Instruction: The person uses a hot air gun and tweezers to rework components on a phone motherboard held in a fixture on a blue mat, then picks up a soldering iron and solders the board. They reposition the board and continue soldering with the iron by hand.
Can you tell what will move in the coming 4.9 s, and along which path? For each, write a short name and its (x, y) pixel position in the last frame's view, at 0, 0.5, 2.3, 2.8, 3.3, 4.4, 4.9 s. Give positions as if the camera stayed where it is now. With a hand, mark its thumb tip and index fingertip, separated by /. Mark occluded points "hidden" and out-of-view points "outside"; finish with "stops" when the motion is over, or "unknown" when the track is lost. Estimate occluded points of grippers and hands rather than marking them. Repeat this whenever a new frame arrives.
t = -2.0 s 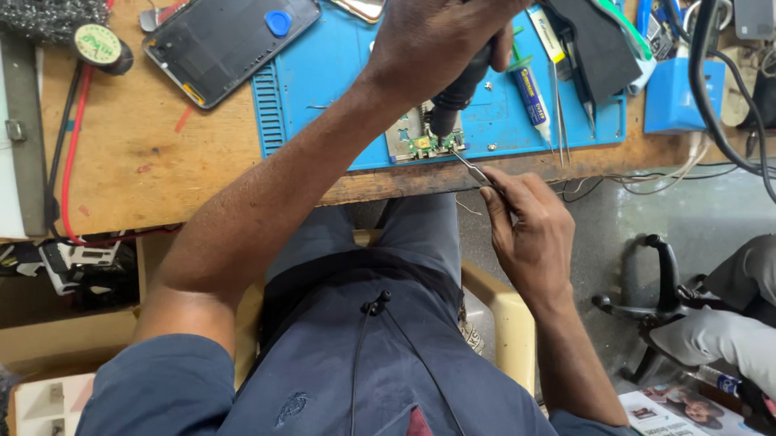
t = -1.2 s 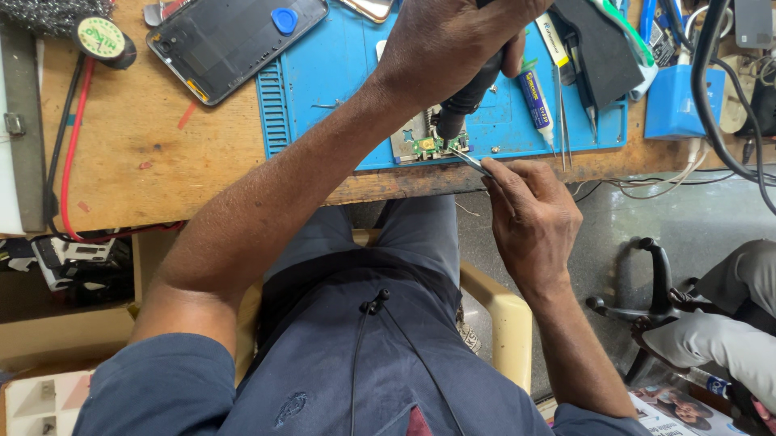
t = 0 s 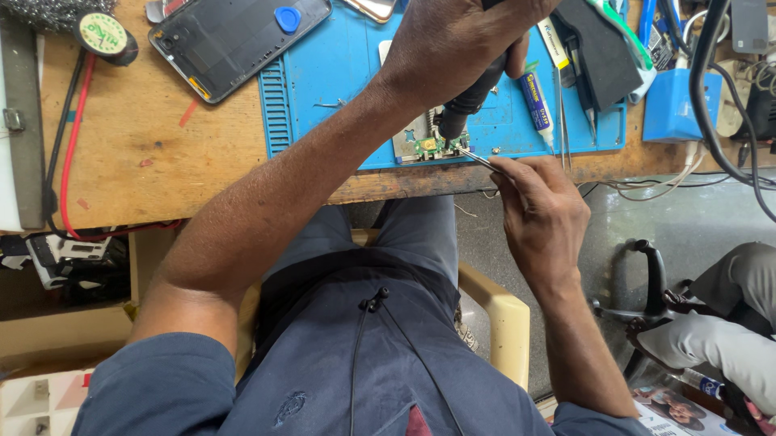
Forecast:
black hot air gun: (473, 86) (476, 78) outside outside outside stops
metal tweezers: (487, 165) (551, 171) hidden outside hidden hidden hidden
tiny metal connector: (461, 150) (528, 145) (502, 147) stops
left hand: outside/(564, 14) (539, 3)/(541, 5) (409, 235)/(411, 200) unknown
right hand: (496, 176)/(497, 158) (552, 185)/(557, 157) outside outside outside outside outside

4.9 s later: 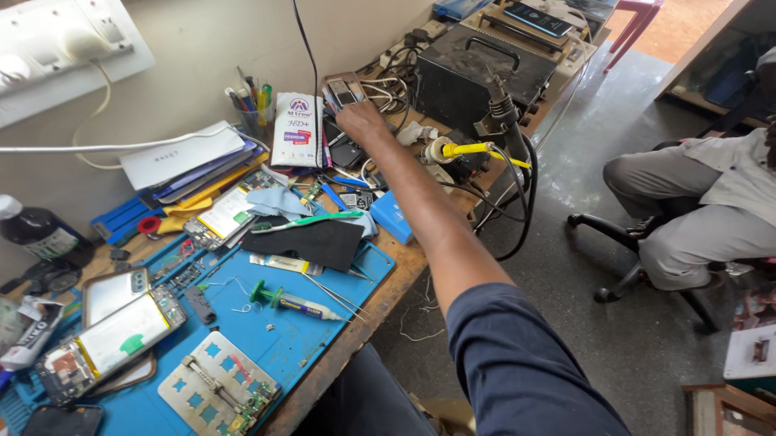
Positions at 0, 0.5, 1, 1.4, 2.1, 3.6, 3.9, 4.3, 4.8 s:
metal tweezers: hidden hidden (342, 254) (357, 255) (362, 274) stops
metal circuit board holder: (218, 388) (218, 388) (218, 388) (232, 381) (218, 397) (210, 411) (211, 411) (215, 407) (194, 426)
small green circuit board: (252, 408) (252, 408) (252, 408) (252, 408) (238, 369) (240, 370) (240, 370) (240, 370) (233, 374)
right hand: (327, 106)/(331, 110) (351, 147)/(356, 144) (352, 255)/(341, 241) (374, 259)/(367, 248) (330, 330)/(320, 314) (295, 348)/(286, 340) (292, 349)/(284, 342) (282, 374)/(261, 337) (265, 392)/(191, 330)

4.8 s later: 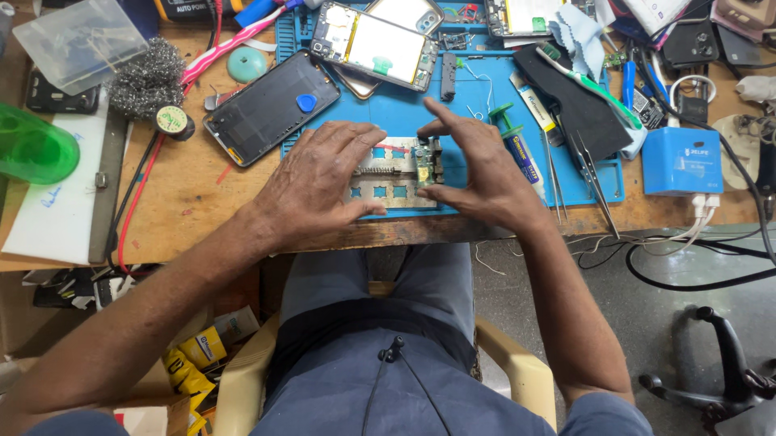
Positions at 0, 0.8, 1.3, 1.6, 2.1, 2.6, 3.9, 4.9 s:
metal circuit board holder: (388, 172) (339, 197) (154, 282) (189, 206) (201, 193) stops
small green circuit board: (424, 161) (451, 180) (451, 180) (451, 180) (451, 180) (451, 180) (454, 178) (547, 190)
left hand: (378, 211)/(378, 134) (331, 236)/(306, 150) (171, 317)/(107, 282) (220, 250)/(142, 231) (303, 222)/(302, 205) (306, 149)/(325, 133) (344, 212)/(339, 172) (335, 229)/(316, 202)
right hand: (426, 196)/(435, 96) (460, 204)/(519, 135) (471, 193)/(524, 141) (516, 193)/(533, 167) (465, 206)/(467, 186) (514, 210)/(515, 197) (450, 205)/(449, 145) (560, 189)/(592, 188)

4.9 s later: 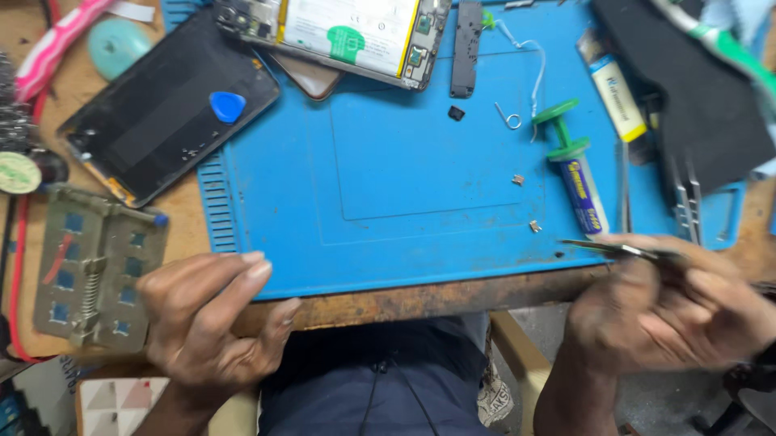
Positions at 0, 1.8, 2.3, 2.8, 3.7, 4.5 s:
small green circuit board: (612, 249) (441, 198) (441, 198) (441, 198) (442, 189) (440, 175)
yellow soldering iron: outside outside outside outside (684, 222) (668, 236)
left hand: (297, 296)/(265, 269) (226, 259)/(167, 231) (361, 244)/(353, 204) (416, 225)/(436, 135) (432, 225)/(453, 140) (429, 212)/(460, 124)
right hand: (634, 250)/(692, 259) (758, 357)/(757, 339) outside unknown

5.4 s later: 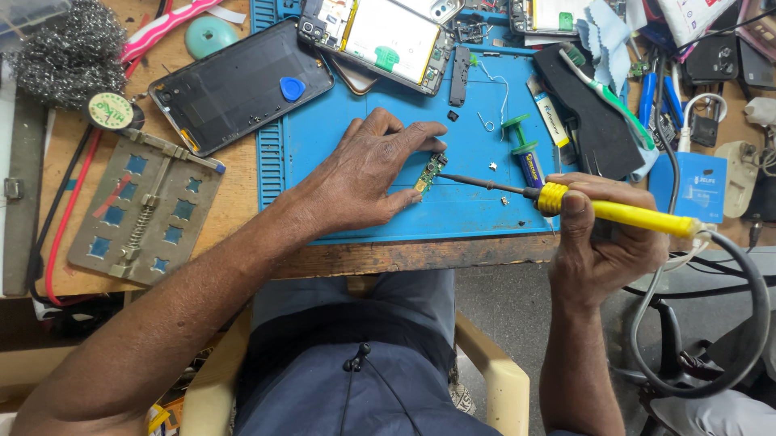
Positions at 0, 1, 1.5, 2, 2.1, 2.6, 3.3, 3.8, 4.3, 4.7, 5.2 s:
yellow soldering iron: (557, 199) (554, 195) (556, 182) (562, 165) (563, 162) (563, 158) (563, 154) (562, 154) (563, 158) (621, 186) (600, 243)
left hand: (412, 202)/(441, 131) (413, 200)/(442, 131) (413, 200)/(442, 132) (413, 199)/(441, 132) (412, 199)/(441, 131) (412, 199)/(441, 131) (414, 198)/(440, 133) (414, 196)/(441, 132) (414, 197)/(441, 133) (423, 206)/(439, 135) (416, 185)/(409, 157)
right hand: (576, 192)/(580, 191) (575, 187)/(580, 188) (583, 168)/(584, 168) (586, 148)/(579, 157) (587, 147)/(580, 154) (584, 137)/(580, 145) (584, 135)/(579, 142) (587, 136)/(579, 145) (589, 142)/(582, 149) (646, 186)/(651, 173) (595, 244)/(623, 236)

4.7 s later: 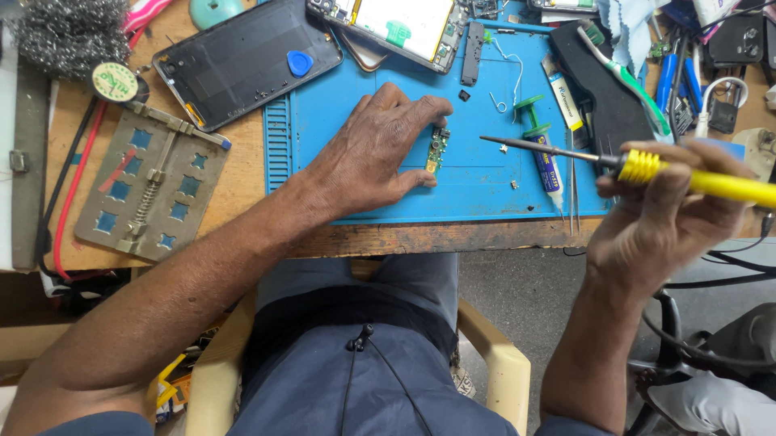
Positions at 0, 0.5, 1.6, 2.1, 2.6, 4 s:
yellow soldering iron: (640, 168) (609, 222) (544, 207) (543, 202) (547, 193) (553, 190)
left hand: (431, 189)/(450, 116) (425, 167)/(418, 138) (421, 167)/(409, 149) stops
right hand: (663, 171)/(669, 158) (607, 229)/(635, 222) (543, 210)/(571, 199) (540, 205)/(568, 194) (547, 194)/(573, 185) (558, 188)/(584, 185)

